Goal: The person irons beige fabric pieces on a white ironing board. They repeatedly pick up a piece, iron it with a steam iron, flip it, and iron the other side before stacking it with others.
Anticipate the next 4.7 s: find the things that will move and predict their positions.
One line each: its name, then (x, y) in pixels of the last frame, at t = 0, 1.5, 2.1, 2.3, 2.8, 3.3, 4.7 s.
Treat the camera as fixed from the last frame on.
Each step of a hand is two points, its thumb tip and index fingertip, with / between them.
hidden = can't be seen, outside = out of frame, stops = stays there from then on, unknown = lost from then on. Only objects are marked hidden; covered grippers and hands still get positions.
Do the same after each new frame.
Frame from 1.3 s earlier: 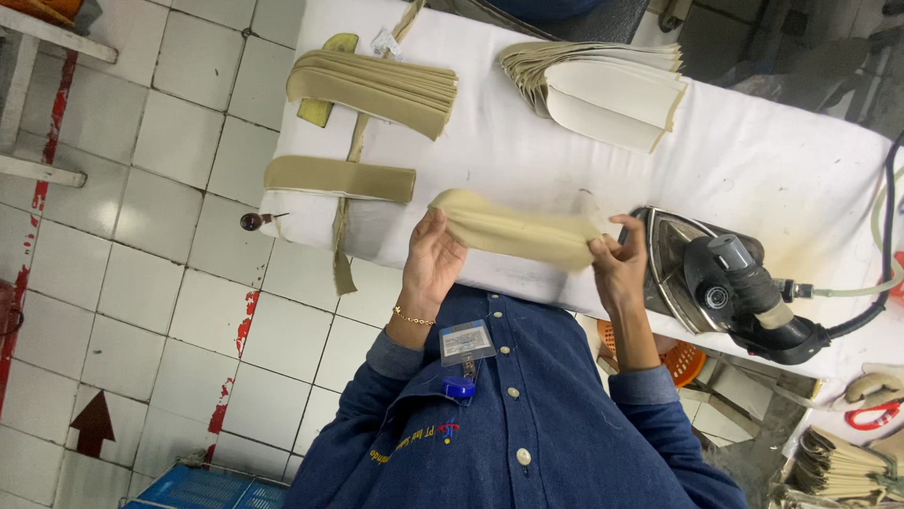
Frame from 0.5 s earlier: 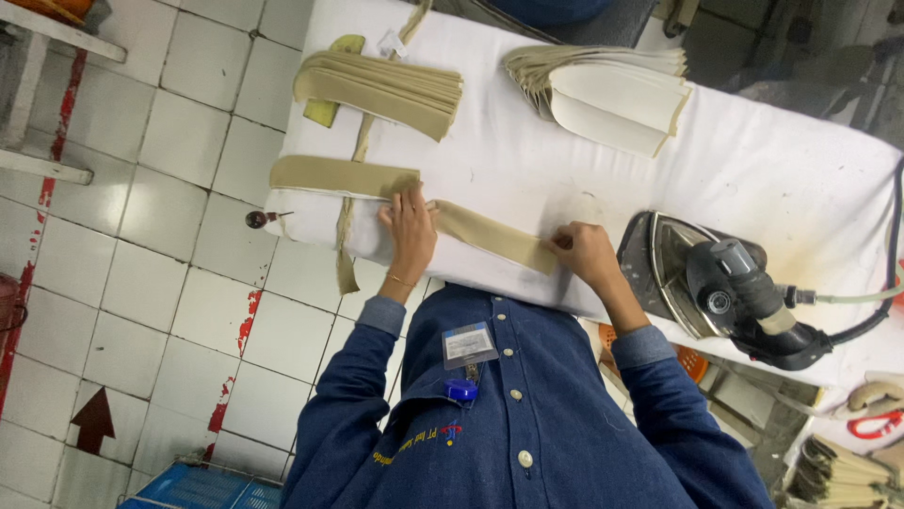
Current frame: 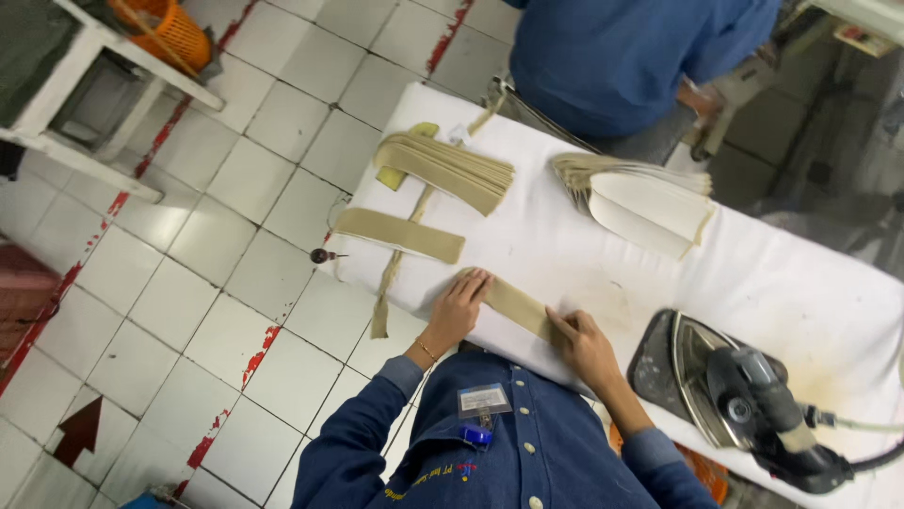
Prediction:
black and silver steam iron: (751, 407) (751, 407) (751, 407) (751, 407) (751, 407) (751, 407) (498, 293)
left hand: (480, 297)/(493, 279) (482, 278)/(481, 264) (478, 309)/(504, 295) (495, 317)/(507, 302) (510, 322)/(528, 305) (538, 342)/(550, 333) (418, 289)/(413, 272)
right hand: (565, 335)/(547, 315) (556, 319)/(559, 313) (540, 364)/(540, 323) (548, 358)/(549, 321) (552, 358)/(554, 324) (636, 371)/(631, 348) (461, 313)/(461, 280)

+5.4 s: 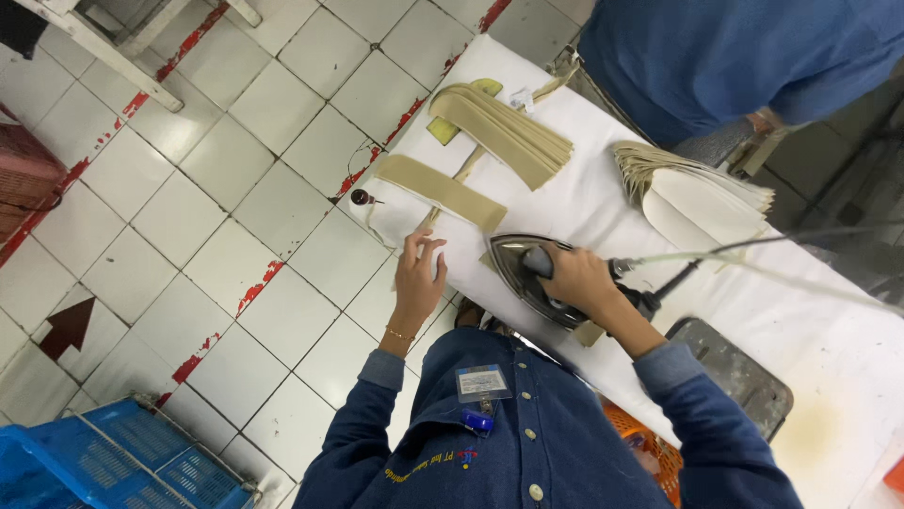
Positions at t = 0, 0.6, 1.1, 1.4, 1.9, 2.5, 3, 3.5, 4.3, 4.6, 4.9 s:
beige fabric piece: (542, 296) (541, 291) (536, 290) (460, 221) (439, 189) stops
beige fabric piece: (699, 212) (699, 212) (699, 212) (699, 212) (699, 212) (698, 216) (591, 291) (570, 301) (541, 311) (534, 311) (535, 275)
black and silver steam iron: (562, 286) (754, 416) (749, 426) (749, 426) (749, 426) (749, 426) (749, 426) (749, 426) (749, 426) (747, 421) (746, 419)
left hand: (440, 255)/(444, 245) (502, 264)/(512, 252) (513, 263)/(509, 263) (426, 189)/(424, 187) (389, 164)/(381, 134) (459, 193)/(453, 165) (581, 306)/(593, 300) (551, 332)/(558, 330) (532, 325)/(549, 304) (521, 284)/(535, 287) (540, 299)/(565, 269)
right hand: (543, 279)/(543, 250) (740, 401)/(763, 409) (575, 313)/(585, 307) (514, 243)/(520, 240) (493, 207)/(506, 215) (676, 212)/(678, 206) (579, 304)/(568, 294) (586, 290)/(588, 270) (739, 279)/(752, 270) (782, 395)/(785, 399) (742, 393)/(766, 388)

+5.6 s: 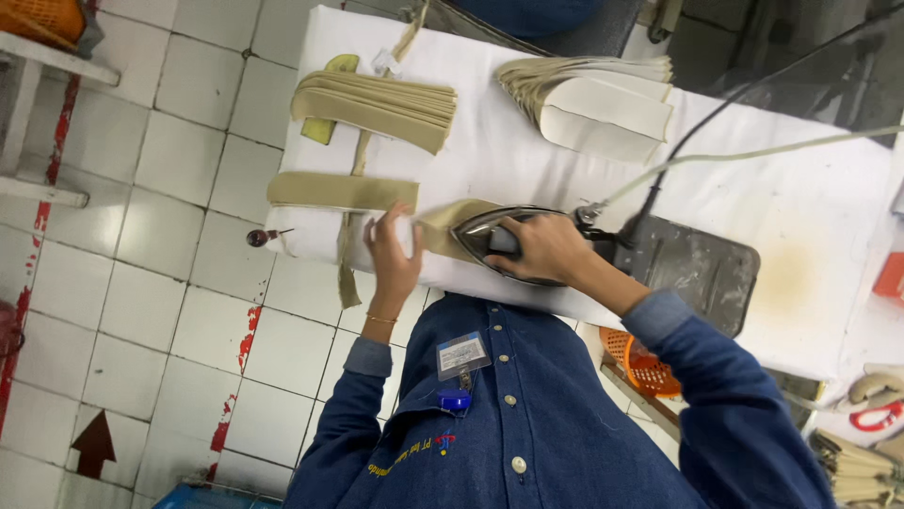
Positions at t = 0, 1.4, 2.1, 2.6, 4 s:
beige fabric piece: (483, 235) (491, 236) (535, 240) (523, 242) (489, 246)
black and silver steam iron: (531, 246) (714, 290) (727, 297) stops
left hand: (419, 227)/(401, 203) (441, 216)/(426, 213) (442, 215)/(456, 203) (450, 225)/(447, 215) (486, 270)/(499, 248)
right hand: (491, 262)/(501, 226) (698, 267)/(729, 256) (604, 246)/(605, 234) (591, 247)/(605, 241) (540, 286)/(537, 268)

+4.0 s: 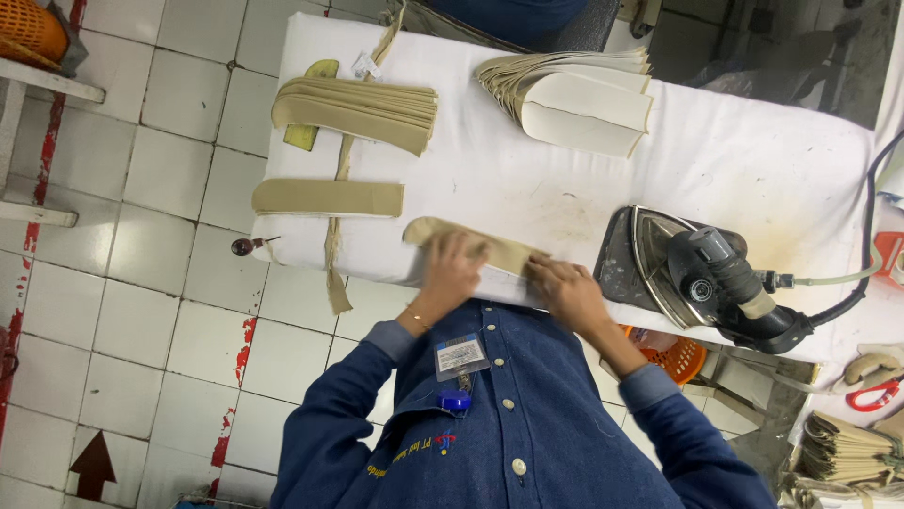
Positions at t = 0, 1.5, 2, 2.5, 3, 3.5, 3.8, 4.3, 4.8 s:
black and silver steam iron: (715, 283) (461, 227) (606, 280) (671, 280) (537, 253) (552, 254) (554, 242) (507, 237) (463, 225)
left hand: (477, 270)/(488, 248) (360, 255)/(363, 242) (411, 251)/(418, 240) (455, 261)/(460, 228) (414, 256)/(411, 235) (437, 264)/(440, 239) (442, 264)/(448, 244) (431, 271)/(439, 251) (362, 230)/(362, 217)
right hand: (531, 283)/(527, 266) (439, 238)/(425, 206) (586, 269)/(587, 243) (664, 275)/(658, 255) (532, 263)/(523, 230) (550, 265)/(543, 233) (553, 254)/(545, 222) (504, 254)/(496, 223) (455, 241)/(436, 219)

